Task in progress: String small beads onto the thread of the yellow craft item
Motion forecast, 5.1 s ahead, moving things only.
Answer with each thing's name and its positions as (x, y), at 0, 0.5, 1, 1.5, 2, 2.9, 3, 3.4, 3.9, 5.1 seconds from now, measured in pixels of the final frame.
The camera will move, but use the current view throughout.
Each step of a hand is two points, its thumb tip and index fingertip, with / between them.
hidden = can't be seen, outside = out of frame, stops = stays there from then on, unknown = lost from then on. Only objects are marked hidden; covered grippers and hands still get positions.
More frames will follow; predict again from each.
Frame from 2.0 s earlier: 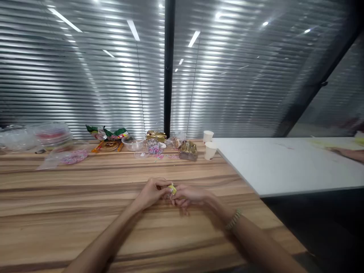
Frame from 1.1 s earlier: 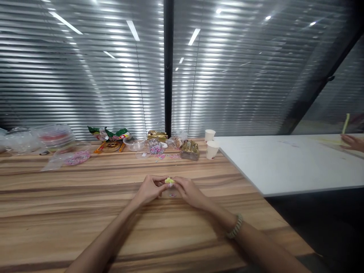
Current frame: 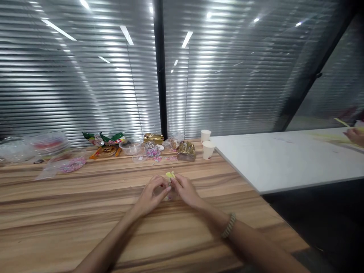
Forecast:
yellow folded craft item: (170, 175) (167, 182) (167, 187) (164, 187) (171, 178) (171, 178) (171, 179) (172, 178) (176, 174) (173, 177)
left hand: (170, 187)/(170, 192) (164, 181)/(164, 189) (165, 179)/(167, 182) (161, 176)/(161, 173) (172, 186)/(173, 180) (161, 181)/(159, 171) (160, 184)/(160, 173) (160, 184)/(160, 176) (161, 185)/(161, 175) (171, 195)/(176, 199)
right hand: (172, 178)/(173, 186) (169, 187)/(168, 191) (169, 192)/(168, 187) (169, 191)/(167, 191) (169, 181)/(167, 186) (173, 185)/(170, 184) (173, 183)/(171, 185) (174, 181)/(172, 184) (177, 177)/(176, 180) (175, 180)/(174, 184)

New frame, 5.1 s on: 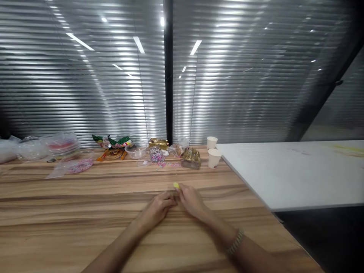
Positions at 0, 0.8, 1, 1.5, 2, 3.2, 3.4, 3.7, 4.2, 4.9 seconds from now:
left hand: (173, 204)/(179, 208) (176, 207)/(180, 209) (178, 211)/(182, 214) (175, 208)/(183, 211) (173, 206)/(182, 208) (170, 199)/(177, 197) stops

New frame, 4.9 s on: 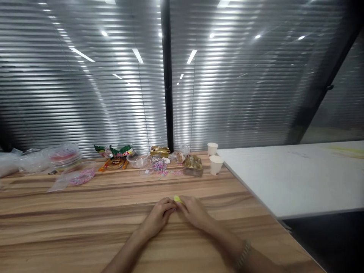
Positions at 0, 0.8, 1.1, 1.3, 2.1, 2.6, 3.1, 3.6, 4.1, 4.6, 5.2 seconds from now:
left hand: (174, 207)/(180, 209) (174, 208)/(179, 210) (175, 209)/(180, 209) (175, 209)/(180, 206) (171, 201)/(173, 198) (172, 203)/(173, 198) (174, 203)/(175, 197) (172, 200)/(174, 198) (159, 190)/(162, 185) (156, 187)/(156, 185) (156, 209)/(164, 190)
right hand: (177, 201)/(177, 204) (180, 202)/(180, 202) (183, 202)/(180, 200) (182, 201)/(180, 200) (179, 201)/(178, 204) (176, 204)/(173, 203) (178, 204)/(174, 200) (178, 208)/(171, 202) (181, 204)/(175, 197) stops

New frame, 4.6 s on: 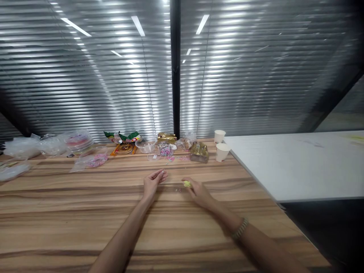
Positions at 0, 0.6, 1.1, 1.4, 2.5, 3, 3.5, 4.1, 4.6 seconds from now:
yellow folded craft item: (187, 184) (188, 183) (188, 183) (187, 183) (194, 176) (194, 177) (193, 174) (184, 180) (185, 189)
thin white elastic loop: hidden (166, 186) (171, 185) hidden hidden hidden (168, 183) (182, 181) (186, 187)
left hand: (164, 172)/(164, 170) (165, 190)/(171, 175) (172, 187)/(174, 175) (175, 186)/(175, 176) unknown
right hand: (187, 187)/(181, 181) (189, 186)/(183, 180) (188, 185)/(182, 181) (188, 185)/(182, 182) (193, 177)/(190, 178) (193, 178)/(191, 179) (191, 176)/(190, 173) (184, 183)/(187, 192) (187, 190)/(191, 198)

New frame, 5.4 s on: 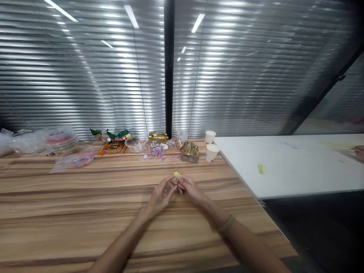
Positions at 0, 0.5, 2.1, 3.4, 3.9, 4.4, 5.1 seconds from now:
yellow folded craft item: (177, 176) hidden (189, 169) outside stops
yellow folded craft item: (261, 169) (261, 169) (261, 169) (261, 169) (261, 169) (259, 165) (166, 171)
right hand: (179, 177)/(180, 185) (175, 189)/(173, 192) (183, 172)/(185, 173) unknown

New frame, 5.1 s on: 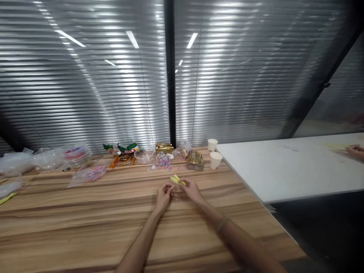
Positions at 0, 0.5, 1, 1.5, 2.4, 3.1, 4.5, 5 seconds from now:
yellow folded craft item: (177, 180) (175, 184) (176, 186) (178, 186) (185, 183) (179, 188) stops
left hand: (175, 187)/(173, 188) (173, 187)/(176, 187) (176, 186)/(178, 189) (177, 190)/(179, 189) (183, 192)/(184, 195) (178, 190)/(175, 182) (179, 193)/(179, 188) (179, 192)/(179, 190)
right hand: (179, 185)/(178, 184) (179, 188)/(177, 188) (180, 190)/(176, 181) (181, 190)/(176, 185) (184, 186)/(181, 185) (180, 191)/(176, 190) (182, 194)/(178, 192) (181, 194)/(177, 192)

